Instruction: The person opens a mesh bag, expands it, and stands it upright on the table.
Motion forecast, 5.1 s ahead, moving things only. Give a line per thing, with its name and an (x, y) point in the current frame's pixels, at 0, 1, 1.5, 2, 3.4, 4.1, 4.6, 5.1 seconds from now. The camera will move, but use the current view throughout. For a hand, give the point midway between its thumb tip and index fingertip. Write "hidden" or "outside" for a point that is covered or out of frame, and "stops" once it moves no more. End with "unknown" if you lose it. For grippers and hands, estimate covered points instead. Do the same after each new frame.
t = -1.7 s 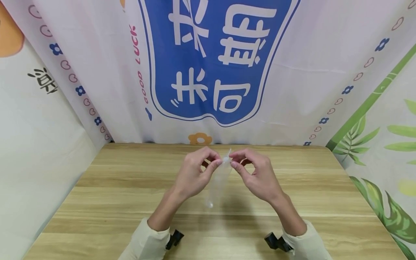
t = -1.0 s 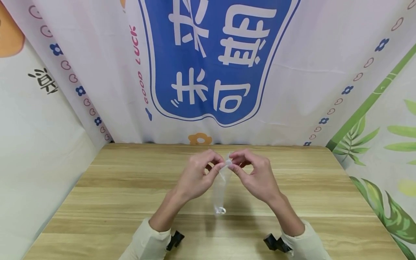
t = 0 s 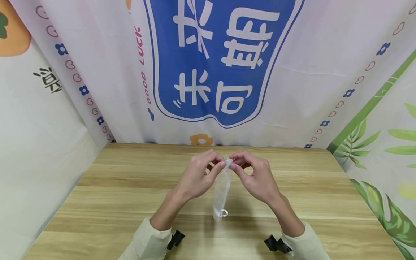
white mesh drawstring bag: (222, 188) (227, 190) (225, 190) (223, 183) (234, 163) (229, 158) (236, 153) (226, 154)
left hand: (220, 165) (224, 169) (220, 166) (219, 166) (221, 163) (210, 167) (216, 159) (213, 161)
right hand: (224, 162) (225, 164) (226, 162) (233, 155) (238, 158) (231, 164) (235, 160) (230, 155)

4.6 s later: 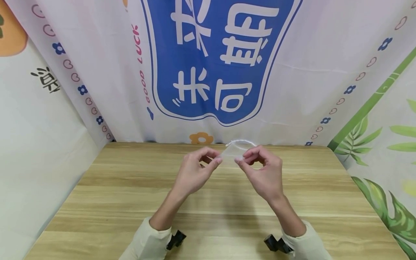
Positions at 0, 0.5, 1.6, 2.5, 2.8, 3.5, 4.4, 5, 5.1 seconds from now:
white mesh drawstring bag: (235, 152) (226, 153) (228, 155) (230, 154) (229, 153) (228, 155) (223, 163) stops
right hand: (235, 159) (230, 154) (234, 160) (236, 156) (233, 158) (229, 159) (220, 166) (225, 164) (226, 163)

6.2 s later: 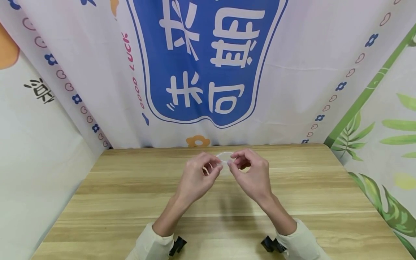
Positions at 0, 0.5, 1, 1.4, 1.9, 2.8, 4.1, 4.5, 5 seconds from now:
white mesh drawstring bag: (225, 162) (224, 159) (222, 158) (221, 157) (224, 155) (223, 151) (221, 156) (226, 160) (224, 160)
left hand: (215, 165) (210, 162) (207, 159) (203, 154) (210, 159) (207, 154) (207, 156) (219, 167) (216, 162)
right hand: (225, 160) (222, 163) (224, 156) (226, 155) (229, 152) (229, 153) (219, 162) (220, 164) (221, 160)

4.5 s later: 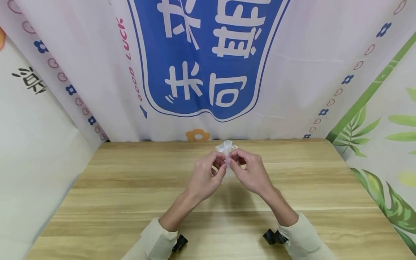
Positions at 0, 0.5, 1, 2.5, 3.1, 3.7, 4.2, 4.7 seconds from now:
white mesh drawstring bag: (227, 156) (225, 155) (226, 156) (225, 158) (224, 167) (224, 173) stops
left hand: (220, 163) (216, 158) (215, 156) (211, 152) (210, 160) (208, 164) (210, 165) (216, 176)
right hand: (221, 160) (222, 156) (223, 157) (227, 153) (227, 163) (228, 166) (229, 166) (224, 171)

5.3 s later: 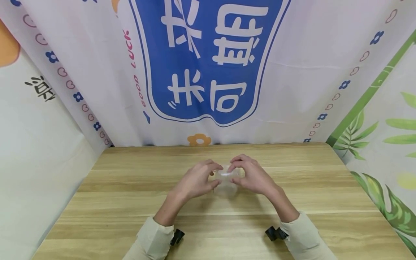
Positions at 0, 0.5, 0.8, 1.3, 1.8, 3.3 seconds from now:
left hand: (216, 176) (212, 169) (213, 167) (207, 169) (210, 176) (211, 173)

